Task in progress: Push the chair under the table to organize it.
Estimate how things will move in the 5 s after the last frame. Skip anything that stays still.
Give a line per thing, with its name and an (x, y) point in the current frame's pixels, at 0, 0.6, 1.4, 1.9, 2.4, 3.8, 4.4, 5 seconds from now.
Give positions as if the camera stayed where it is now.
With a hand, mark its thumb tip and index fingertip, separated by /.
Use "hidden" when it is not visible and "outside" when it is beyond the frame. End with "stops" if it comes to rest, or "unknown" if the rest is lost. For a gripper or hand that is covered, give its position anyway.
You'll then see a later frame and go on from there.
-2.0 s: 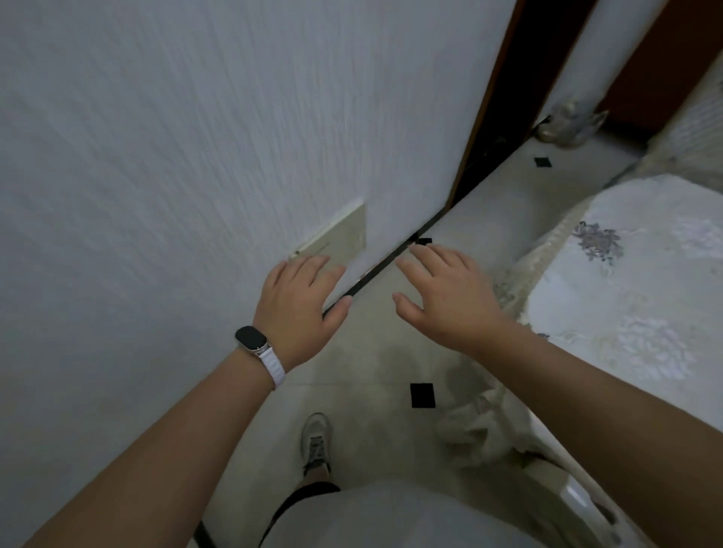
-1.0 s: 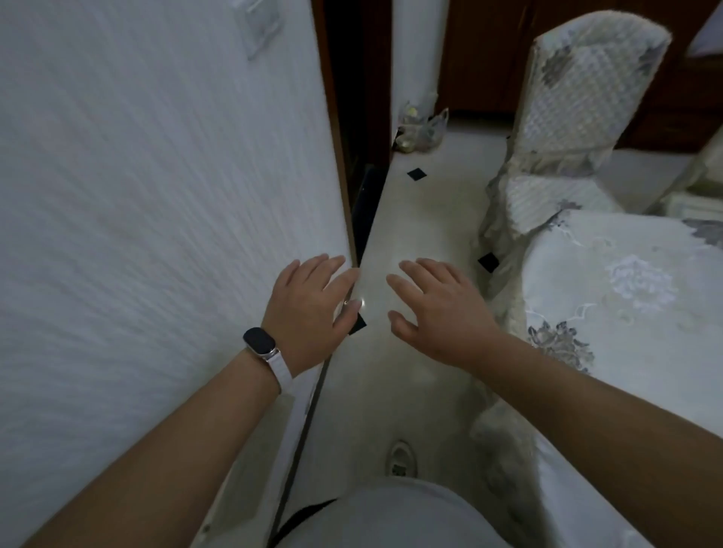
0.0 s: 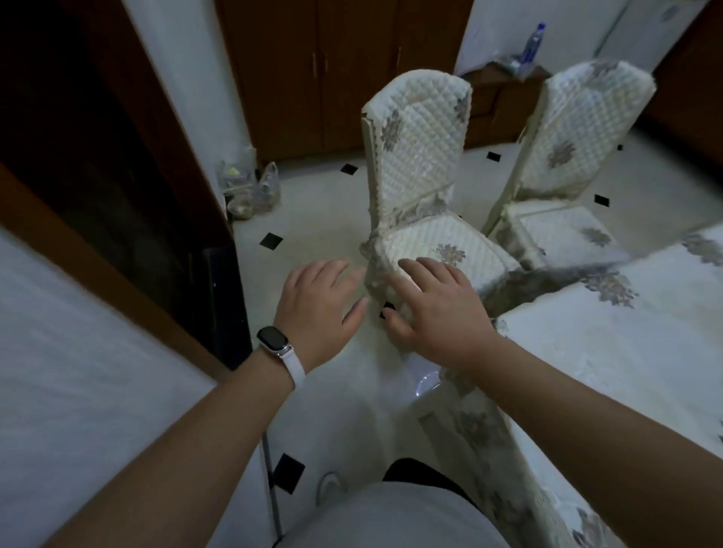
dining chair with white quilted cover: (424, 203) (424, 203) (424, 203) (424, 203) (424, 203) (424, 203) (422, 185) (425, 192)
left hand: (361, 299)/(355, 274) (328, 160)/(324, 147) (289, 72)/(291, 65) (310, 41)/(315, 39) (362, 22)/(369, 22) (408, 49)/(418, 52) (418, 66)/(433, 77) (431, 72)/(444, 84)
right hand: (390, 309)/(398, 276) (347, 170)/(351, 156) (314, 73)/(323, 69) (333, 49)/(345, 48) (385, 32)/(396, 37) (378, 59)/(382, 73) (390, 80)/(396, 94) (403, 86)/(406, 95)

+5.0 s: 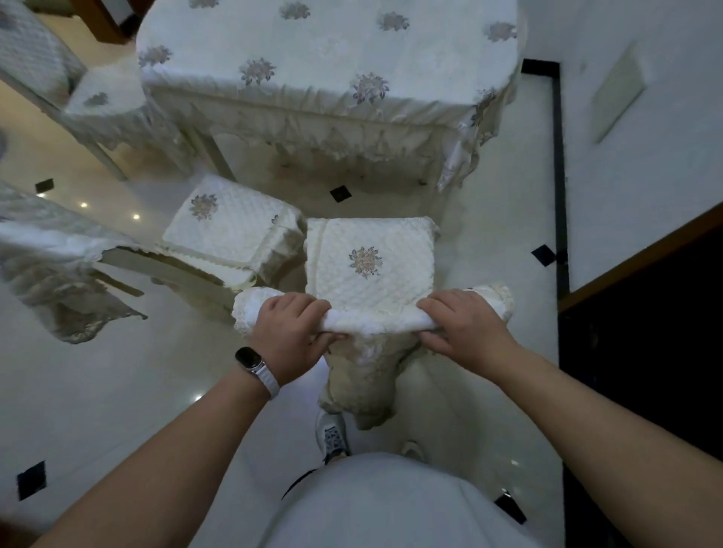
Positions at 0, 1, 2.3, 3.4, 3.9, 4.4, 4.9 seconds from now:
dining chair with white quilted cover: (371, 307) (356, 238) (349, 199) (341, 182) (357, 164) (371, 163) (379, 153)
left hand: (342, 327)/(322, 312) (303, 162)/(294, 156) (311, 92)/(301, 98) (288, 87)/(285, 88) (324, 70)/(318, 75) (354, 73)/(343, 79) (360, 67)/(352, 69)
right hand: (422, 327)/(425, 308) (360, 167)/(380, 166) (358, 100)/(379, 109) (332, 97)/(353, 102) (369, 79)/(385, 82) (393, 86)/(406, 87) (399, 77)/(411, 77)

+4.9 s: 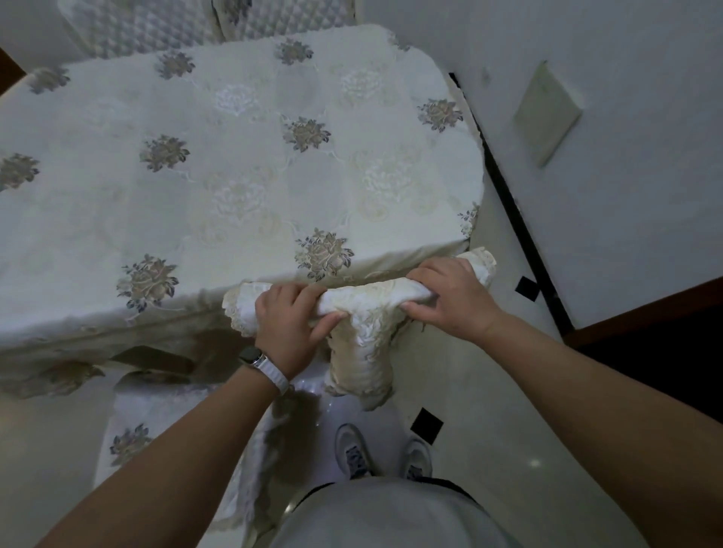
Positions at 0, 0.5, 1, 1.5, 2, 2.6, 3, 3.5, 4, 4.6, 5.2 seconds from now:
dining chair with white quilted cover: (364, 322) (367, 322) (375, 323) (215, 493) stops
dining chair with white quilted cover: (152, 435) (152, 435) (152, 435) (152, 435) (152, 435) (152, 435) (152, 435) (152, 435) (152, 435) (200, 504) (185, 500)
left hand: (340, 310)/(319, 295) (350, 309)/(328, 298) (348, 315)/(327, 298) (323, 412)/(295, 384) outside outside outside outside outside outside outside
right hand: (404, 302)/(410, 280) (407, 304)/(413, 280) (411, 306)/(410, 282) (364, 374)/(342, 337) outside outside outside outside outside outside outside

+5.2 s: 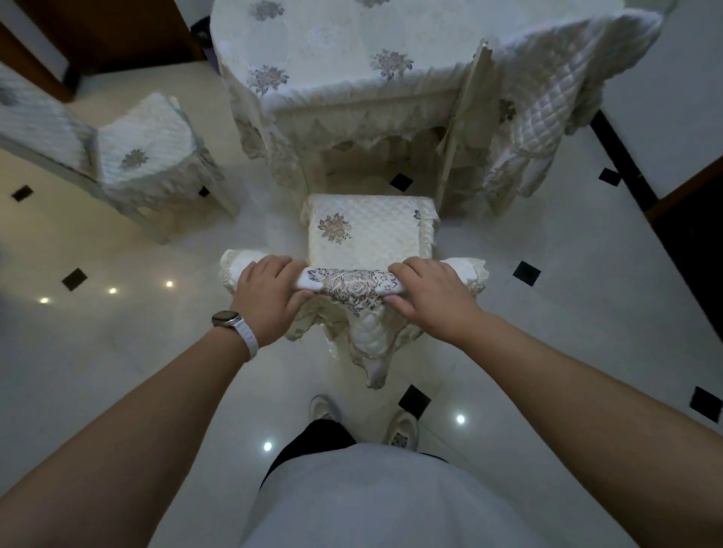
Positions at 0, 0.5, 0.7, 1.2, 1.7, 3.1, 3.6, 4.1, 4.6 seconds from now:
dining chair with white quilted cover: (361, 280) (364, 275) (366, 261) (368, 228) (372, 204) (378, 159) (381, 149) stops
left hand: (310, 289)/(301, 272) (307, 275)/(301, 258) (310, 242)/(304, 228) (316, 182)/(310, 174) (331, 144)/(326, 140) (366, 58)/(353, 64) (368, 48)/(357, 52) (372, 61)/(363, 59) (382, 51)/(374, 50)
right hand: (386, 298)/(396, 276) (392, 284)/(401, 266) (391, 246)/(401, 233) (388, 188)/(399, 178) (398, 149)/(407, 140) (421, 60)/(423, 57) (419, 52)/(421, 47) (425, 62)/(425, 50) (429, 51)/(430, 42)

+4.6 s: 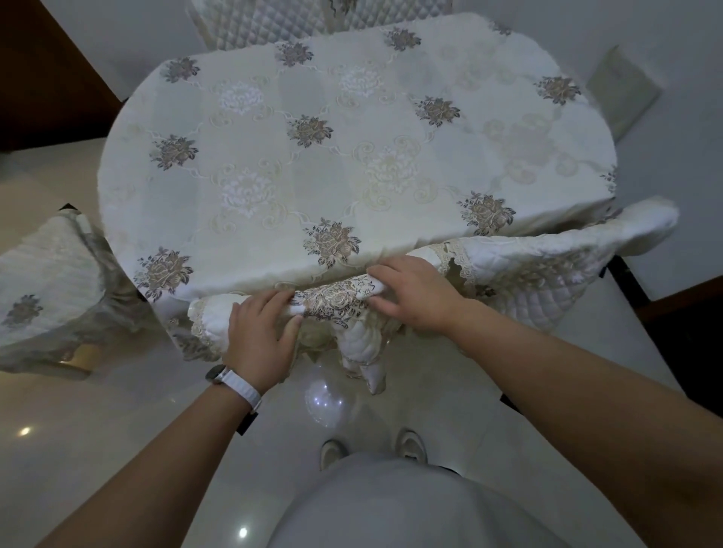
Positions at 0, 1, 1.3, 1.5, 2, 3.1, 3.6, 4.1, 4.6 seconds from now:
dining chair with white quilted cover: (548, 269) (552, 269) (559, 263) (566, 260) (579, 257) (513, 276) stops
dining chair with white quilted cover: (333, 314) (273, 329) (263, 335) (261, 335) (261, 337) (344, 306) stops
left hand: (300, 315)/(292, 294) (437, 276)/(414, 257) (427, 272)/(415, 263) (419, 274)/(410, 270) (410, 279)/(405, 268) (216, 364)/(201, 338) outside outside outside
right hand: (371, 301)/(373, 274) (514, 272)/(516, 251) (519, 275)/(522, 251) (523, 272)/(525, 251) (520, 271)/(523, 253) (280, 325)/(275, 291) outside outside outside

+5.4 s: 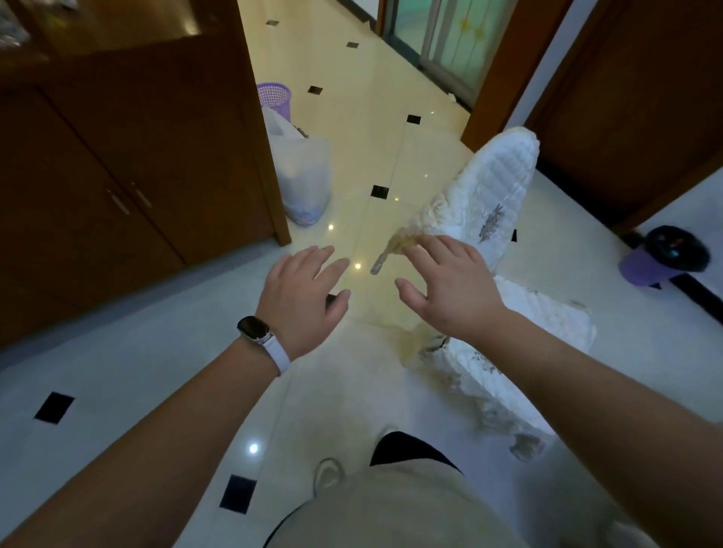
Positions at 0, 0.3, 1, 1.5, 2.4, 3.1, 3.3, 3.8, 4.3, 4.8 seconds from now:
dining chair with white quilted cover: (491, 266) (491, 266) (491, 266) (491, 266) (477, 293) (476, 302) (479, 304) (485, 307) (522, 321) (544, 349)
left hand: (343, 291)/(339, 263) (363, 221)/(363, 204) (481, 147)/(489, 140) (507, 143)/(521, 150) (477, 138)/(495, 157) (479, 146)/(492, 156) (481, 137)/(492, 155) (497, 144)/(509, 158) (567, 157)/(580, 172) (599, 192)/(610, 203)
right hand: (405, 279)/(412, 252) (415, 217)/(425, 200) (495, 161)/(508, 163) (512, 160)/(531, 172) (456, 164)/(475, 184) (451, 177)/(464, 192) (451, 174)/(460, 195) (467, 181)/(477, 197) (541, 191)/(554, 213) (565, 243)/(587, 254)

